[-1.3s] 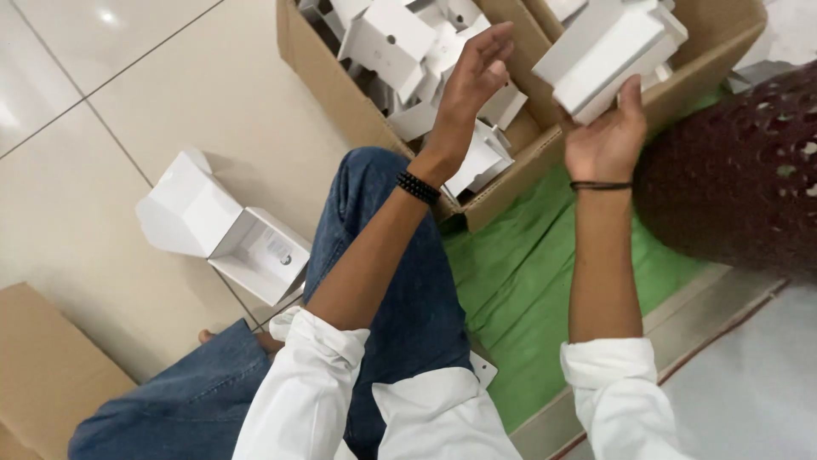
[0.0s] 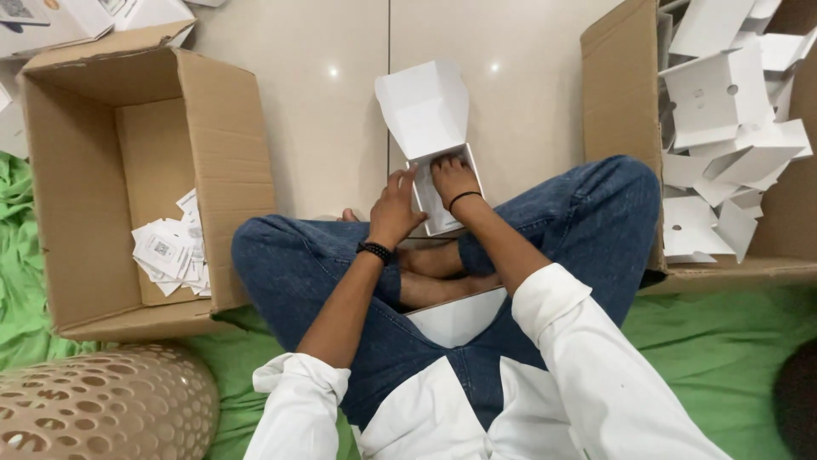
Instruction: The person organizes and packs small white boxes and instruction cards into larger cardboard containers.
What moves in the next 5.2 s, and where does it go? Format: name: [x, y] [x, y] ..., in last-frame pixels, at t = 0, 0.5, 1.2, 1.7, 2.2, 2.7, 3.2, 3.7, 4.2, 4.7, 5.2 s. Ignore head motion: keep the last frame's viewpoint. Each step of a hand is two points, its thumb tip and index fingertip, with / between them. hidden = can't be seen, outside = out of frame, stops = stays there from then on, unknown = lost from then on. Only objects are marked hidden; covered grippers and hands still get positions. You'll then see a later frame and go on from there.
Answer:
white Jio logo booklet: [434, 198] [434, 198] [439, 192] [449, 145] [428, 159] [473, 138] [460, 170] [456, 173] [458, 170] [460, 124] [346, 153]
white QR code instruction cards: hidden hidden hidden hidden [389, 162] [405, 158] [399, 158] [415, 170] [406, 175] [395, 171] [316, 171]
left hand: [426, 217]/[413, 165] [429, 217]/[413, 165] [425, 210]/[415, 188] [434, 180]/[426, 168] [418, 174]/[416, 172] [397, 162]/[407, 159] [399, 168]/[402, 162] [412, 179]/[410, 171] [412, 175]/[412, 169] [399, 172]/[399, 165] [321, 175]/[319, 159]
right hand: [447, 185]/[438, 166] [451, 197]/[438, 170] [450, 192]/[430, 168] [472, 148]/[470, 140] [471, 148]/[467, 143] [480, 146]/[472, 140] [451, 167]/[445, 159] [447, 171]/[439, 165] [454, 164]/[455, 147] [476, 144]/[482, 132] [372, 173]/[361, 160]

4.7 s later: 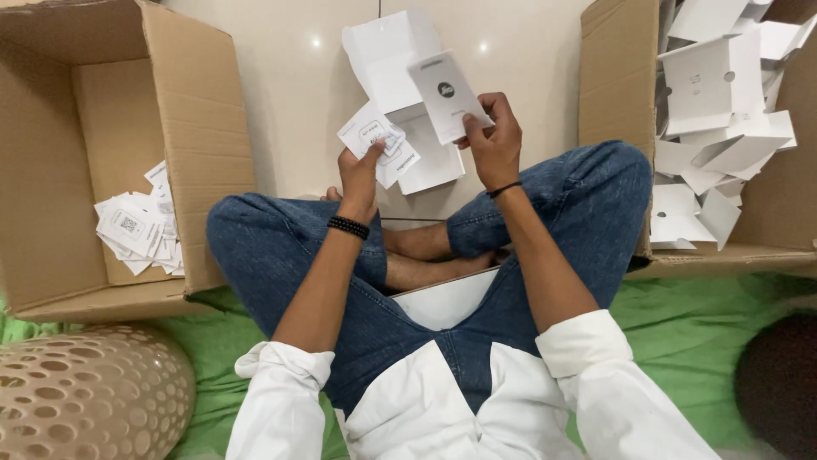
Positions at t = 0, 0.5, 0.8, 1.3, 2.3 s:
white Jio logo booklet: [448, 96] [327, 119] [160, 159] [139, 173] hidden
white QR code instruction cards: [378, 143] [294, 138] [129, 186] [106, 207] hidden
left hand: [382, 144]/[383, 137] [299, 142]/[297, 124] [141, 190]/[105, 179] [146, 168]/[95, 162] [373, 124]/[370, 107]
right hand: [464, 118]/[470, 106] [355, 143]/[343, 128] [182, 185]/[183, 162] [287, 127]/[279, 114] [433, 113]/[432, 88]

